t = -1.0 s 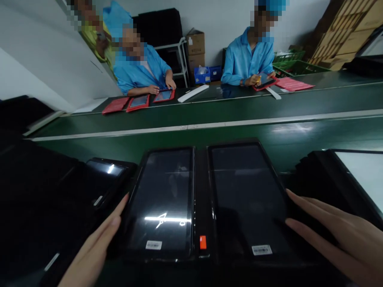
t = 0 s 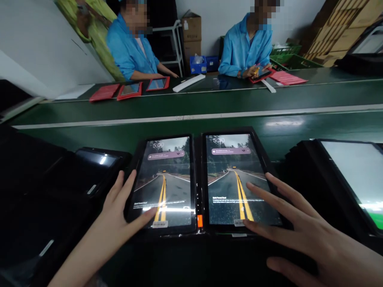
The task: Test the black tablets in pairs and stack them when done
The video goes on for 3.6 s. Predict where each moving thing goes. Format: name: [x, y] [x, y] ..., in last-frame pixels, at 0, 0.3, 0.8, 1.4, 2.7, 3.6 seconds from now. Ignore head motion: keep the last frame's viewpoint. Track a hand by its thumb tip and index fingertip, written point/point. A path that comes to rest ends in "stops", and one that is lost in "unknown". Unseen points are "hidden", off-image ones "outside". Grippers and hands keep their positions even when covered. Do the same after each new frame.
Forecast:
left hand: [152, 198]/[133, 172] [136, 182]/[121, 162] [130, 189]/[114, 169] [138, 187]/[112, 166] [126, 203]/[114, 174] [131, 208]/[120, 174]
right hand: [263, 251]/[240, 225] [261, 204]/[247, 180] [263, 213]/[239, 195] [262, 198]/[242, 182] [234, 221]/[217, 219] [241, 220]/[217, 205]

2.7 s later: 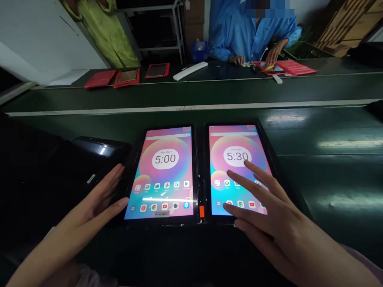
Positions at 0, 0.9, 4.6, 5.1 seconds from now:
black tablet: [239, 169] [239, 169] hidden [219, 163]
left hand: [126, 192]/[113, 164] [132, 198]/[120, 164] unknown
right hand: [239, 213]/[221, 210] [246, 211]/[222, 196] [259, 154]/[247, 153] [194, 174]/[183, 166]

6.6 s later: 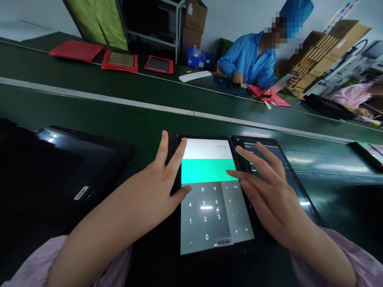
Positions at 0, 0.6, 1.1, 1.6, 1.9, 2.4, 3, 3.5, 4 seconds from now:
left hand: [188, 179]/[182, 140] [180, 166]/[165, 130] [184, 162]/[168, 131] [179, 146]/[163, 130] [186, 147]/[168, 127] [181, 144]/[159, 127] [184, 151]/[176, 135] [189, 137]/[173, 125] [189, 144]/[179, 127]
right hand: [240, 183]/[223, 174] [236, 176]/[221, 168] [238, 177]/[222, 169] [275, 164]/[257, 159] [290, 169]/[269, 161] [286, 183]/[266, 172] [293, 190]/[271, 187] [274, 162]/[259, 155] [289, 163]/[268, 158]

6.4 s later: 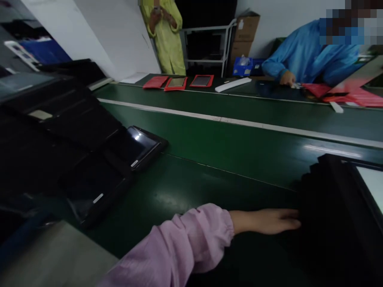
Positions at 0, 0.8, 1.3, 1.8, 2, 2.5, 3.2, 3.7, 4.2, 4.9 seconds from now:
black tablet: [93, 183] [107, 178] [182, 191] [197, 205] [195, 204] [192, 198] [189, 182] stops
black tablet: [136, 147] [141, 147] [236, 202] [262, 243] [264, 245] [263, 236] [250, 201] stops
black tray: [117, 165] [126, 163] [206, 197] [225, 222] [224, 221] [226, 216] [218, 191] stops
left hand: [307, 225]/[301, 211] [108, 151]/[102, 152] [202, 164]/[203, 157] [231, 179]/[233, 171] [230, 179]/[232, 171] [189, 172]/[189, 160] [168, 193]/[166, 170] [180, 188]/[170, 163] [173, 182]/[170, 169] [169, 194]/[169, 171]

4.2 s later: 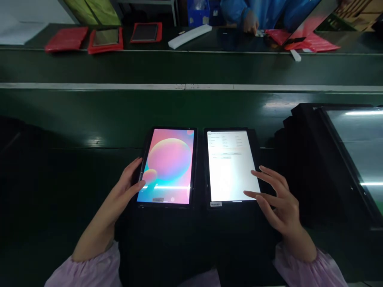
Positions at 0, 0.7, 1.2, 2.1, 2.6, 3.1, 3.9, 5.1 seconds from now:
left hand: [147, 173]/[141, 159] [147, 186]/[140, 161] [158, 186]/[137, 160] [148, 176]/[135, 157] [154, 177]/[135, 158] [153, 178]/[137, 159] [146, 176]/[136, 158] [146, 185]/[141, 162]
right hand: [256, 192]/[242, 191] [259, 187]/[244, 180] [260, 186]/[245, 182] [260, 185]/[247, 182] [260, 185]/[246, 182] [260, 185]/[247, 182] [268, 184]/[252, 183] [253, 200]/[240, 204]

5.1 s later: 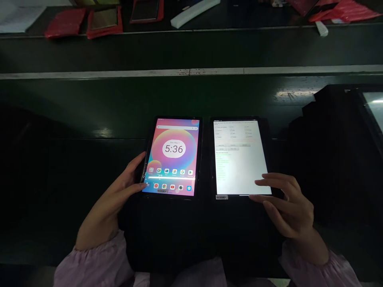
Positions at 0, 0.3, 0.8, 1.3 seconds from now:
right hand: [264, 196]/[249, 199] [260, 200]/[247, 203] [265, 182]/[251, 176] [268, 182]/[253, 178]

